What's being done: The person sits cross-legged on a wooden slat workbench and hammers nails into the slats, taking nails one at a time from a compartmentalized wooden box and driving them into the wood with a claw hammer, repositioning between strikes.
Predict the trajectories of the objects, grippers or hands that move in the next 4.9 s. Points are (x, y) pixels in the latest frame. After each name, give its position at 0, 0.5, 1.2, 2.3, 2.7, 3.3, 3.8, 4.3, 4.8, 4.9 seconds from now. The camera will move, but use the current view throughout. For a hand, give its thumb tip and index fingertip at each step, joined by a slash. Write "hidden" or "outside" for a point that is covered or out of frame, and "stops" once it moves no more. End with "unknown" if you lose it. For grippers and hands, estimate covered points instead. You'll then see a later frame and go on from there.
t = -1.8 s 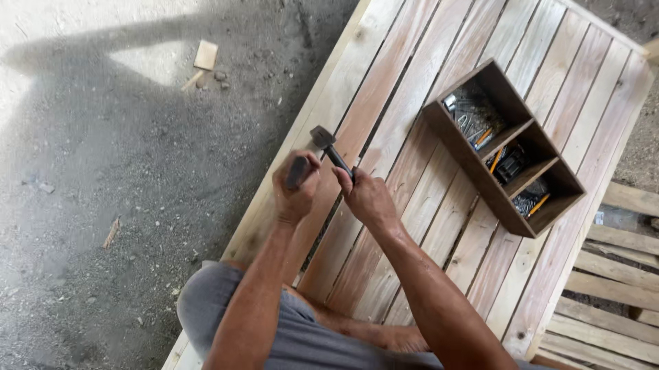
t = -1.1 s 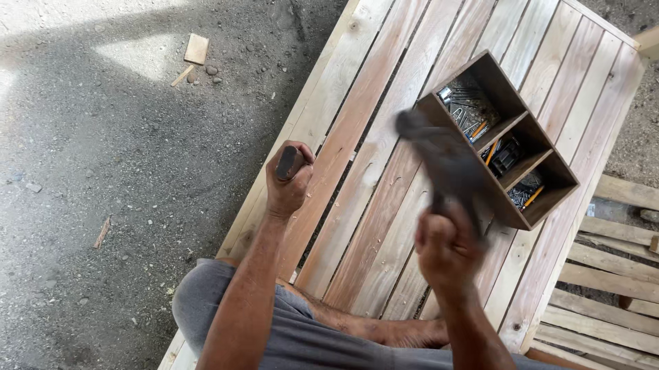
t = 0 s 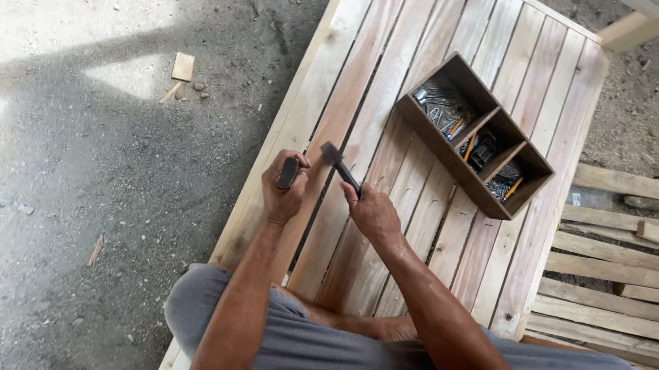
claw hammer with black handle: (344, 172) (419, 223) (567, 275) (604, 367) (583, 352) (604, 341) (538, 282) (526, 273) (492, 249) (488, 247)
brown wooden-handled punch tool: (288, 173) (368, 191) (486, 243) (503, 275) (499, 274) (492, 278) (491, 281) (497, 288) stops
left hand: (300, 170)/(303, 161) (383, 196)/(383, 181) (499, 248)/(500, 241) (508, 276)/(515, 265) (500, 276)/(510, 264) (495, 277)/(505, 267) (494, 278)/(503, 269) (502, 282)/(508, 275) (501, 285)/(506, 279) (502, 285)/(507, 281)
right hand: (345, 184)/(358, 199) (414, 236)/(421, 258) (550, 284)/(546, 298) outside/(575, 365) (578, 369)/(571, 353) (601, 362)/(572, 345) (541, 294)/(526, 291) (522, 276)/(513, 274) (498, 259)/(496, 268) (498, 260)/(494, 268)

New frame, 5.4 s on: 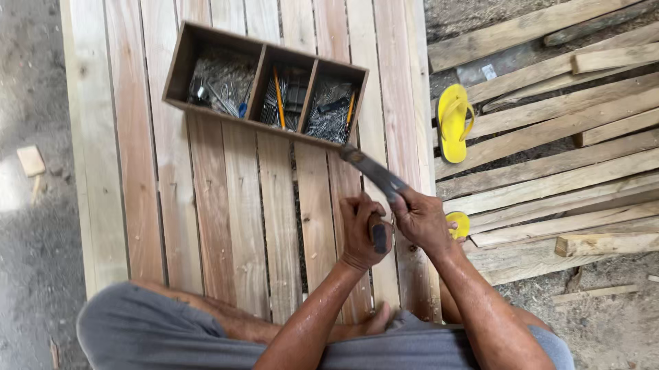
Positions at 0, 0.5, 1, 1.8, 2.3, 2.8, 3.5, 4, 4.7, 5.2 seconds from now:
claw hammer with black handle: (383, 182) (374, 180) (404, 175) (414, 231) (422, 274) (396, 246) (366, 167) (360, 168) (338, 166) (345, 175)
brown wooden-handled punch tool: (378, 234) (367, 238) (316, 208) (348, 200) (348, 230) (351, 202) (334, 223) (337, 227) (340, 214) (175, 234)
left hand: (383, 219)/(380, 216) (374, 228)/(373, 217) (331, 203)/(324, 194) (353, 194)/(348, 180) (353, 217)/(348, 207) (353, 207)/(345, 192) (342, 216)/(333, 201) (342, 216)/(335, 205) (349, 209)/(340, 200) (190, 223)/(180, 220)
right hand: (387, 195)/(393, 196) (380, 187)/(391, 205) (416, 197)/(413, 222) (428, 258)/(421, 268) (444, 279)/(433, 265) (413, 254)/(418, 256) (372, 183)/(372, 186) (369, 188)/(366, 188) (348, 183)/(360, 182) (337, 192)/(361, 197)

